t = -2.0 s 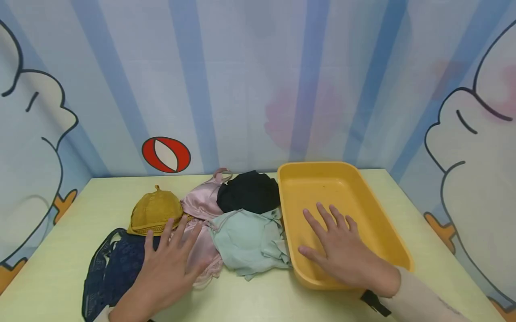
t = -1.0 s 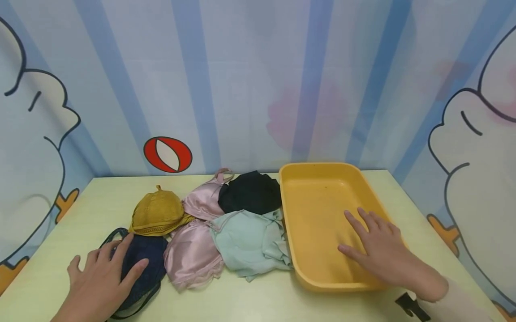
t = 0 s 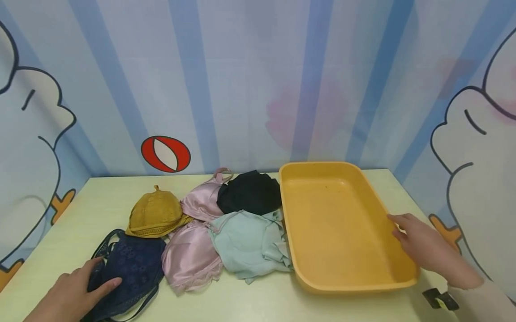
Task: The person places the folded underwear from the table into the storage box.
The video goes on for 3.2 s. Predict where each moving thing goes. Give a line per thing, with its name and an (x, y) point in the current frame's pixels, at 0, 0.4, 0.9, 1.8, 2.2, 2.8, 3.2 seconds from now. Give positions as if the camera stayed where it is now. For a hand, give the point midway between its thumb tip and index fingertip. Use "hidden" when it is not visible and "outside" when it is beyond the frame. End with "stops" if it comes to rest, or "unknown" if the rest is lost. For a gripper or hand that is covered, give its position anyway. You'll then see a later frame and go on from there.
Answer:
navy lace bra: (127, 269) (127, 269) (133, 267) (118, 268) (115, 248) (154, 207) (193, 182)

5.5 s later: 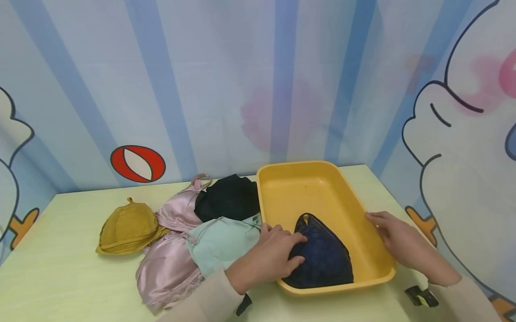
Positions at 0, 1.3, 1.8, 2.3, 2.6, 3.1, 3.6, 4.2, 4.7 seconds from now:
pink satin bra: (169, 270) (169, 270) (169, 270) (169, 270) (169, 270) (156, 274) (155, 273) (129, 269) (103, 262)
left hand: (302, 243) (214, 227) (183, 235) (165, 247) (170, 250) (174, 248) (172, 246) (152, 245) (138, 238)

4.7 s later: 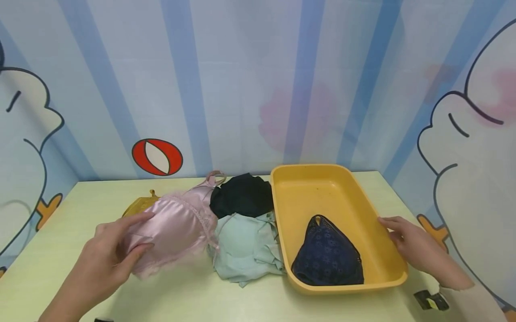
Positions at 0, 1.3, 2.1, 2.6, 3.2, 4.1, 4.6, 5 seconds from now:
pink satin bra: (170, 233) (249, 211) (327, 229) (329, 252) stops
left hand: (160, 227) (224, 212) (306, 223) (320, 238) (322, 243) (271, 231) (236, 231) (230, 230)

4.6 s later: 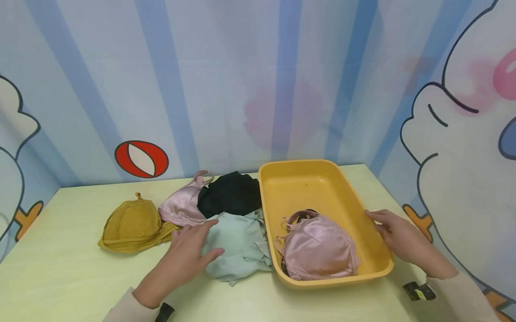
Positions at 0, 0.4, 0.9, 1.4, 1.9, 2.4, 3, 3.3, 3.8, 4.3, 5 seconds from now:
mint green bra: (235, 245) (235, 245) (235, 245) (238, 241) (245, 239) (245, 238) (245, 234) (235, 221) (223, 210) (244, 186) (320, 162)
left hand: (225, 230) (219, 230) (219, 234) (231, 228) (239, 227) (237, 221) (237, 216) (220, 208) (211, 196) (227, 173) (296, 156)

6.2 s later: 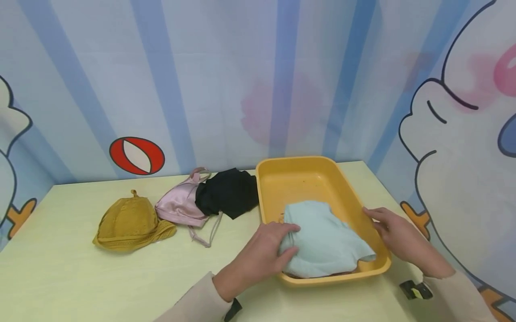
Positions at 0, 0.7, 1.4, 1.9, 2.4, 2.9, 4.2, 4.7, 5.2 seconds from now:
mustard yellow bra: (129, 224) (129, 224) (129, 224) (129, 224) (129, 224) (129, 224) (131, 218) (109, 209) (106, 195)
left hand: (295, 233) (296, 229) (249, 222) (194, 215) (132, 200) (119, 212) (125, 213) (101, 202) (93, 188)

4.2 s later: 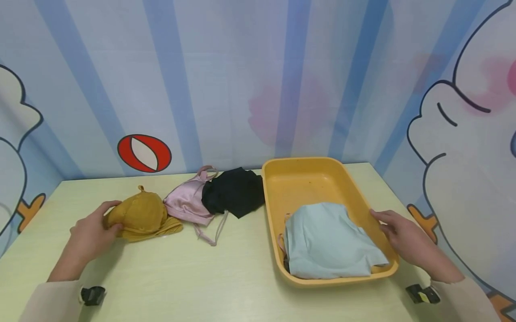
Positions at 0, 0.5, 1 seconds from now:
mustard yellow bra: (139, 216) (119, 205) (118, 191)
left hand: (132, 210) (109, 199) (103, 184)

